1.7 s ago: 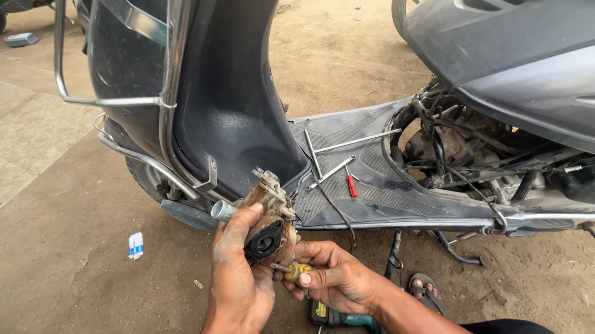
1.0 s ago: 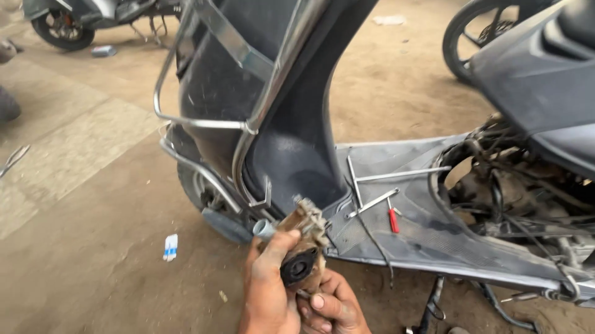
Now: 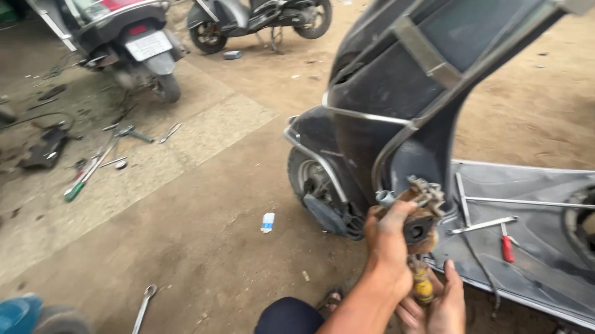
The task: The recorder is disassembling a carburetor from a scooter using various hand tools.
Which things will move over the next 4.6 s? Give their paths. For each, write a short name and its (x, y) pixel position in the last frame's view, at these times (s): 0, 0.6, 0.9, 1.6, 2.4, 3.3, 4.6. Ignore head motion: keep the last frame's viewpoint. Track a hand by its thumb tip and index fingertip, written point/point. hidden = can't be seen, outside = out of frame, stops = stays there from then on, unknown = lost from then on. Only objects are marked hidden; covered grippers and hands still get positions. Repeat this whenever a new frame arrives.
dirty metal carburetor: (416, 218) (401, 230) (410, 237) (418, 240) (413, 241) (468, 246) (477, 193)
stubby yellow screwdriver: (421, 283) (422, 284) (423, 295) (422, 300) (441, 307) (503, 288) (515, 225)
left hand: (409, 204)/(399, 203) (402, 216)/(410, 214) (403, 218)/(415, 217) (410, 222)/(418, 222) (416, 221)/(416, 222) (493, 240)/(459, 231) (507, 185)/(461, 191)
right hand: (446, 270)/(420, 271) (450, 277)/(414, 271) (454, 275)/(419, 276) (441, 285)/(418, 275) (457, 302)/(447, 280) (464, 289)/(496, 267) (481, 230)/(501, 209)

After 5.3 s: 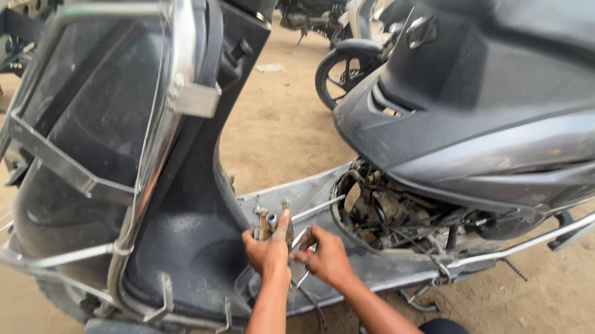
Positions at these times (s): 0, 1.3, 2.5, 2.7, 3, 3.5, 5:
dirty metal carburetor: (274, 230) outside outside outside outside outside outside
left hand: (287, 214)/(262, 231) outside/(225, 325) outside/(184, 330) outside outside/(181, 332) outside/(186, 329) outside/(143, 319)
right hand: (291, 256)/(305, 245) outside outside outside outside outside outside/(233, 333)

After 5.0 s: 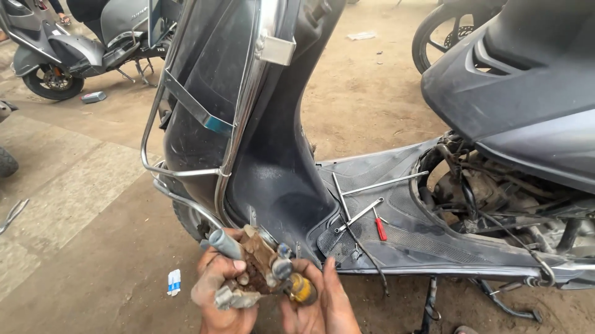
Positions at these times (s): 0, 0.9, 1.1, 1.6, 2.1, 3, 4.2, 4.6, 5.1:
dirty metal carburetor: (255, 265) (246, 268) (242, 269) (237, 272) (243, 274) (291, 249) (293, 252) (299, 253) (300, 250)
stubby yellow screwdriver: (298, 288) (292, 293) (286, 298) (289, 296) (290, 297) (323, 317) (340, 288) (348, 273) (351, 270)
left hand: (229, 261)/(237, 233) (218, 270)/(236, 234) (217, 267)/(238, 235) (212, 270)/(233, 237) (214, 272)/(237, 239) (273, 248)/(283, 224) (274, 246)/(285, 224) (279, 248)/(291, 224) (283, 246)/(295, 223)
right hand: (320, 274)/(302, 265) (309, 270)/(294, 277) (301, 282)/(287, 289) (299, 301)/(290, 284) (295, 302)/(294, 286) (298, 297)/(301, 270) (321, 275)/(320, 259) (325, 272)/(330, 264) (331, 269)/(336, 255)

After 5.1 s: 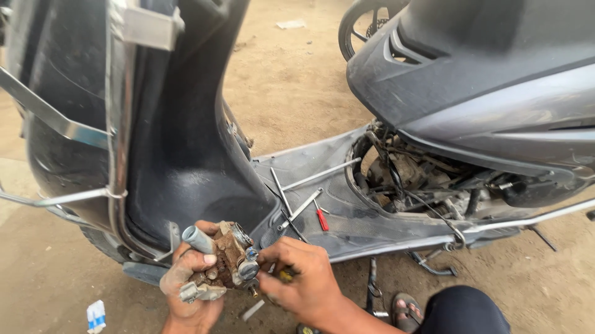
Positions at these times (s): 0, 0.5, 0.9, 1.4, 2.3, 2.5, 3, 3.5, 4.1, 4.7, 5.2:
dirty metal carburetor: (228, 259) (232, 257) (233, 251) (217, 249) (217, 253) (220, 252) (212, 259) (219, 271) (229, 273) (235, 268) (248, 251)
stubby yellow screwdriver: (284, 274) (285, 276) (285, 272) (271, 276) (264, 281) (267, 278) (265, 290) (265, 316) (275, 300) (277, 295) (294, 276)
left hand: (205, 257)/(221, 227) (209, 253)/(223, 225) (213, 246)/(222, 228) (204, 238)/(218, 220) (197, 245)/(210, 221) (203, 243)/(216, 219) (194, 251)/(204, 227) (199, 262)/(209, 241) (213, 263)/(221, 245) (221, 258)/(227, 242) (235, 241)/(238, 232)
right hand: (262, 276)/(265, 261) (263, 272)/(263, 259) (262, 268)/(268, 255) (269, 248)/(263, 256) (275, 257)/(257, 268) (273, 250)/(260, 269) (298, 263)/(267, 264) (288, 282)/(256, 298) (299, 282)/(274, 281) (290, 279)/(281, 275) (311, 267)/(300, 259)

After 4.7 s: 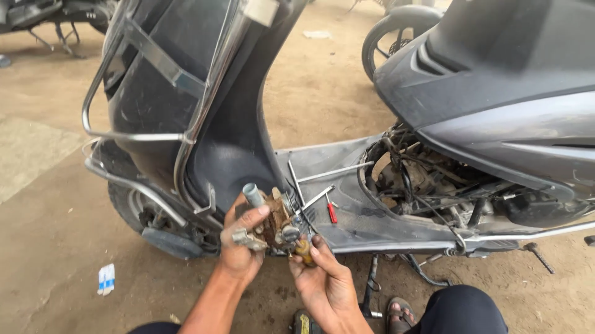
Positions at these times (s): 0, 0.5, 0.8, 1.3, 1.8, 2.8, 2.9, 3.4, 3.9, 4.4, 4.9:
dirty metal carburetor: (273, 220) (283, 211) (276, 203) (295, 174) (311, 167) (312, 175) (312, 175) (310, 176) (296, 181) (300, 183) (313, 192)
stubby yellow screwdriver: (304, 250) (318, 240) (317, 233) (335, 193) (341, 186) (363, 184) (363, 184) (355, 190) (366, 200) (350, 193) (350, 193)
left hand: (263, 209)/(268, 199) (273, 200)/(275, 194) (267, 194)/(271, 186) (285, 164)/(288, 158) (301, 160)/(301, 153) (304, 165)/(307, 159) (305, 165)/(307, 160) (300, 164)/(299, 158) (289, 168)/(285, 167) (295, 172)/(286, 172) (310, 183)/(301, 187)
right hand: (314, 242)/(306, 238) (331, 237)/(322, 229) (323, 231)/(317, 224) (334, 197)/(331, 187) (336, 190)/(328, 185) (336, 185)/(338, 178) (335, 187)/(337, 180) (334, 197)/(337, 192) (363, 199)/(366, 186) (316, 219)/(321, 188) (309, 217)/(309, 198)

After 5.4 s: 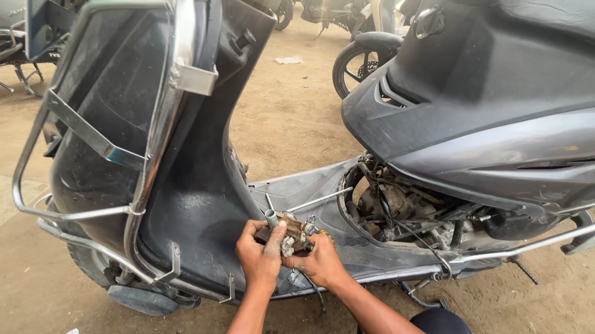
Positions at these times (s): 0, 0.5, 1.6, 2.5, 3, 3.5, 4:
dirty metal carburetor: (288, 234) (297, 231) (293, 229) (299, 227) (304, 233) (276, 223) (267, 223)
left hand: (283, 223)/(275, 229) (296, 231)/(271, 211) (304, 229)/(279, 216) (310, 241)/(279, 209) (272, 218)/(298, 226) (271, 222)/(273, 220) (252, 223)/(260, 218)
right hand: (281, 262)/(284, 246) (289, 258)/(290, 241) (290, 252)/(287, 239) (299, 253)/(295, 236) (288, 257)/(296, 229) (317, 254)/(320, 224) (321, 250)/(319, 235)

